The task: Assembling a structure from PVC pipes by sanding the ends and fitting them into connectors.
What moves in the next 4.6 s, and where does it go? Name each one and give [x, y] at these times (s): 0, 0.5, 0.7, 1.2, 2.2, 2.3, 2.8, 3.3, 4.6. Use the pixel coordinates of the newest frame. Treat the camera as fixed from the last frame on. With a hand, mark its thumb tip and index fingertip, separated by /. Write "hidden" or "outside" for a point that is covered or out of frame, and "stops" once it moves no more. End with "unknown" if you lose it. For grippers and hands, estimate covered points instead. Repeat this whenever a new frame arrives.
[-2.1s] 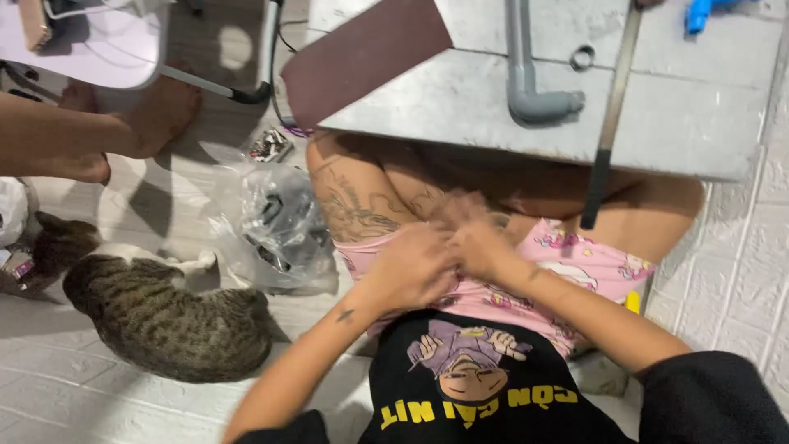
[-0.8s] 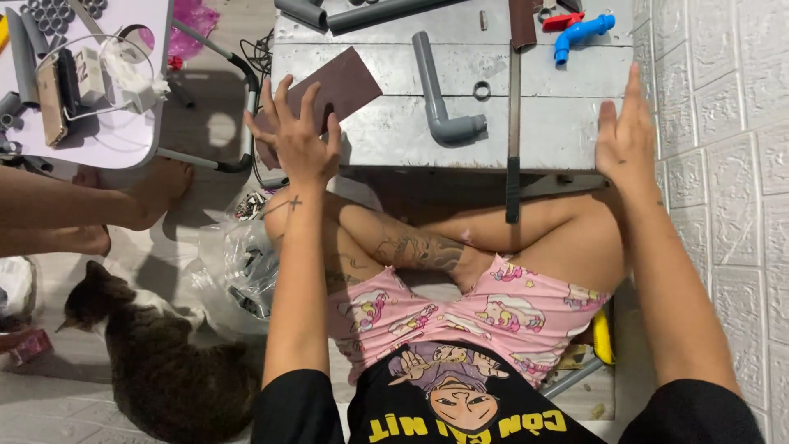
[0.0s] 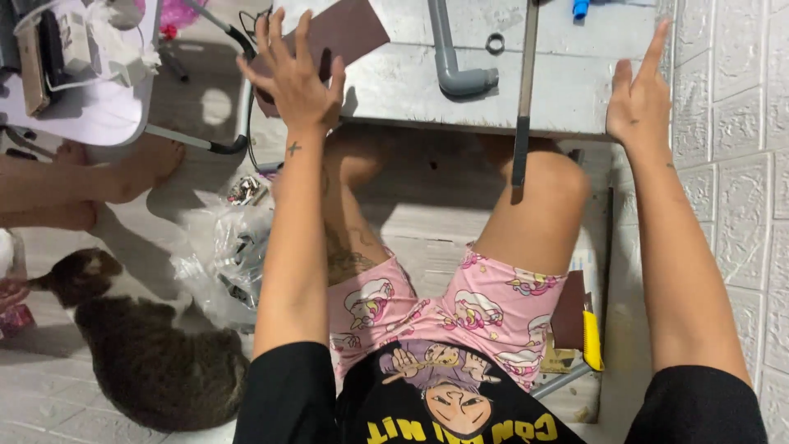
low gray wooden plank table: [466, 47] [463, 50] [460, 62] [455, 115] [439, 83] stops
hacksaw blade with black taped handle: [526, 84] [526, 84] [526, 84] [526, 84] [526, 84] [526, 84] [526, 84] [526, 84] [530, 130]
gray PVC pipe with elbow connector: [444, 49] [444, 49] [444, 49] [444, 49] [444, 49] [444, 49] [444, 49] [444, 49] [409, 86]
left hand: [340, 59]/[309, 10] [304, 51]/[259, 33] [293, 66]/[249, 49] [278, 116]/[234, 95] [416, 240]/[412, 237] [414, 242]/[411, 240] [414, 260]/[414, 252] [393, 271]/[410, 256] [455, 145]/[446, 116]
right hand: [628, 64]/[669, 25] [631, 66]/[675, 22] [633, 75]/[675, 24] [637, 130]/[676, 76] [459, 242]/[464, 236] [457, 246]/[464, 242] [537, 250]/[538, 258] [538, 294]/[528, 280] [567, 247]/[553, 209]

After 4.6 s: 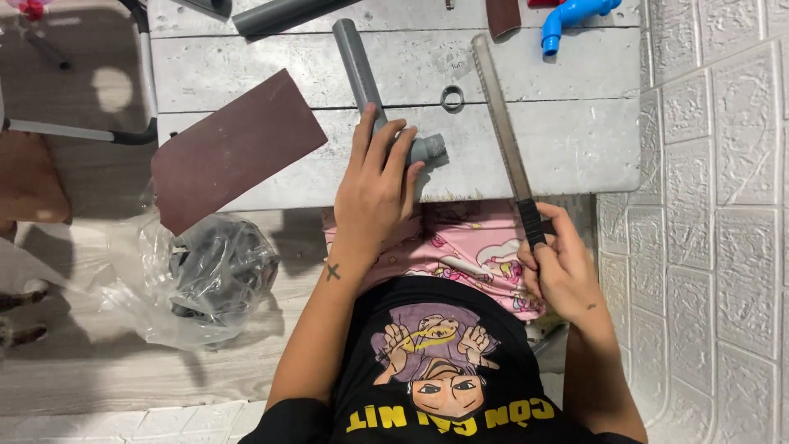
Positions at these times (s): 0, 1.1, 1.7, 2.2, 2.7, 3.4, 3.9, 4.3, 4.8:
hacksaw blade with black taped handle: [507, 142] [429, 126] [426, 117] [428, 129] [445, 172] [449, 176] [457, 211] [428, 112] [447, 160]
right hand: [545, 250]/[530, 210] [447, 228]/[443, 217] [442, 217]/[438, 211] [452, 233]/[463, 224] [467, 259]/[476, 258] [466, 259]/[476, 250] [476, 289]/[494, 268] [450, 197]/[460, 192] [468, 248]/[476, 230]

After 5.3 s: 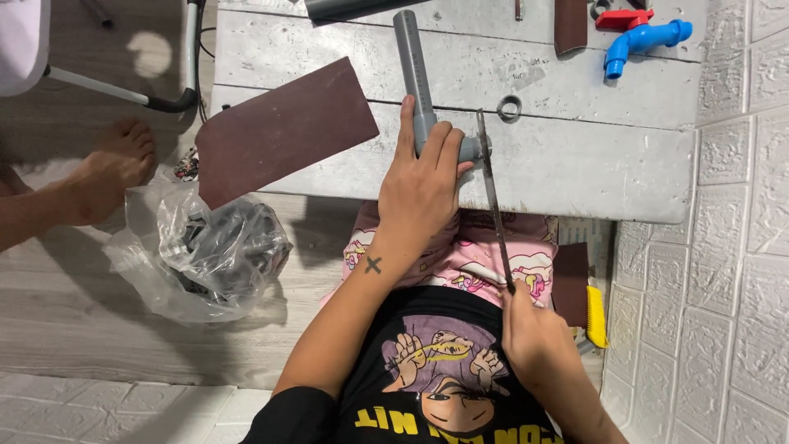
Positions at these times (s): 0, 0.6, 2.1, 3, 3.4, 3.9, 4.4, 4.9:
hacksaw blade with black taped handle: [498, 220] [485, 176] [489, 174] [493, 212] [484, 114] [494, 191] [496, 213] [485, 130]
right hand: [503, 301]/[517, 282] [494, 266]/[500, 257] [494, 263]/[507, 258] [498, 295]/[506, 282] [491, 207]/[500, 196] [505, 272]/[516, 269] [506, 298]/[516, 278] [494, 227]/[504, 214]

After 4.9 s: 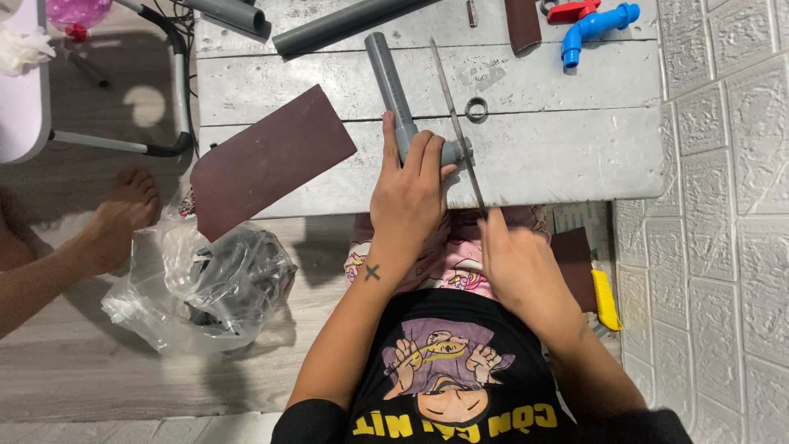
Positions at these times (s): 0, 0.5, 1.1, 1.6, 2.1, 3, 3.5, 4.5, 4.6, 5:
hacksaw blade with black taped handle: [462, 142] [460, 127] [472, 172] [488, 219] [458, 131] [480, 203] [476, 199] [454, 130] [453, 126] [458, 119]
left hand: [458, 163]/[438, 141] [459, 166]/[440, 142] [458, 163]/[440, 138] [452, 159]/[439, 135] [458, 162]/[439, 139] [452, 161]/[440, 135] [445, 159]/[434, 132] [455, 165]/[436, 137] [454, 163]/[437, 134] [436, 114]/[431, 91]
right hand: [483, 232]/[493, 218] [474, 217]/[488, 201] [494, 254]/[501, 228] [505, 296]/[517, 280] [476, 219]/[491, 206] [491, 281]/[502, 269] [493, 277]/[505, 264] [477, 213]/[482, 208] [466, 204]/[481, 199] [471, 195]/[484, 203]

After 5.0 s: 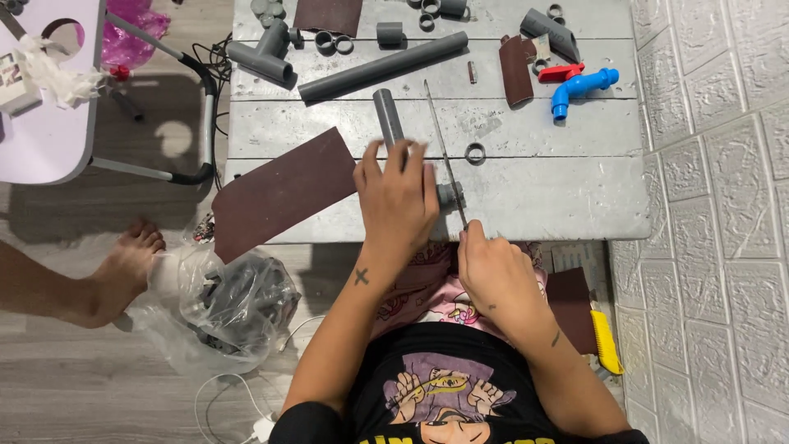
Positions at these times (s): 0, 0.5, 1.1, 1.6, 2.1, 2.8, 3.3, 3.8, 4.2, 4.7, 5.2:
hacksaw blade with black taped handle: [450, 169] [448, 169] [454, 181] [467, 243] [474, 247] [455, 189] [459, 208] [463, 229] [456, 192] [463, 214] [464, 226]
gray PVC pipe with elbow connector: [398, 154] [399, 147] [401, 145] [399, 146] [394, 144] stops
left hand: [429, 164]/[425, 144] [418, 149]/[400, 99] [419, 154]/[404, 106] [420, 150]/[402, 104] [420, 149]/[421, 120] [429, 163]/[422, 122] [424, 163]/[420, 131] stops
right hand: [462, 236]/[475, 244] [461, 241]/[470, 250] [465, 259]/[478, 249] [480, 319]/[488, 305] [489, 322]/[494, 319] [468, 263]/[484, 265] [474, 282]/[488, 279] [477, 301]/[488, 293] [466, 265]/[480, 273] [473, 286]/[481, 283] [474, 292]/[483, 280]

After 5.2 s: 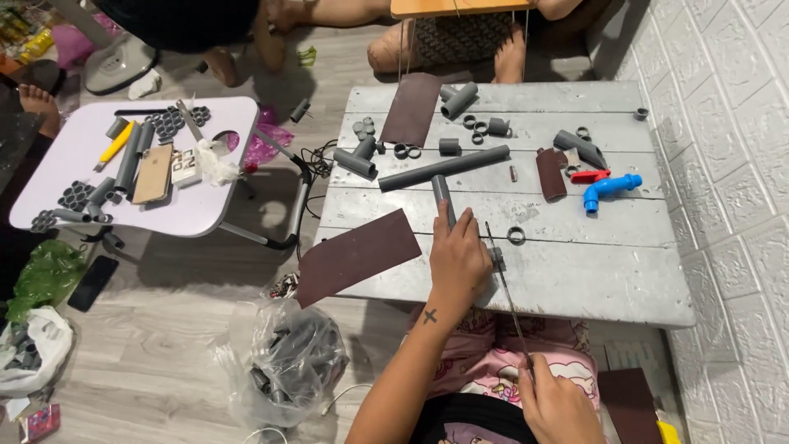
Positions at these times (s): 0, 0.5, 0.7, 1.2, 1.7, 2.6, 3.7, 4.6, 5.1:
hacksaw blade with black taped handle: [512, 308] [514, 305] [514, 301] [519, 305] [511, 297] [498, 270] [496, 273] [496, 277] [491, 250]
left hand: [474, 241]/[474, 217] [465, 278]/[469, 258] [482, 349]/[479, 328] [510, 440]/[525, 433] [466, 241]/[462, 214] [463, 242]/[462, 228] stops
right hand: [524, 375]/[533, 365] [533, 371]/[536, 366] [531, 370]/[536, 364] [538, 377]/[543, 363] [534, 369]/[538, 355] [514, 342]/[527, 349] [511, 344]/[526, 346] [512, 347]/[527, 350] [508, 320]/[521, 325]

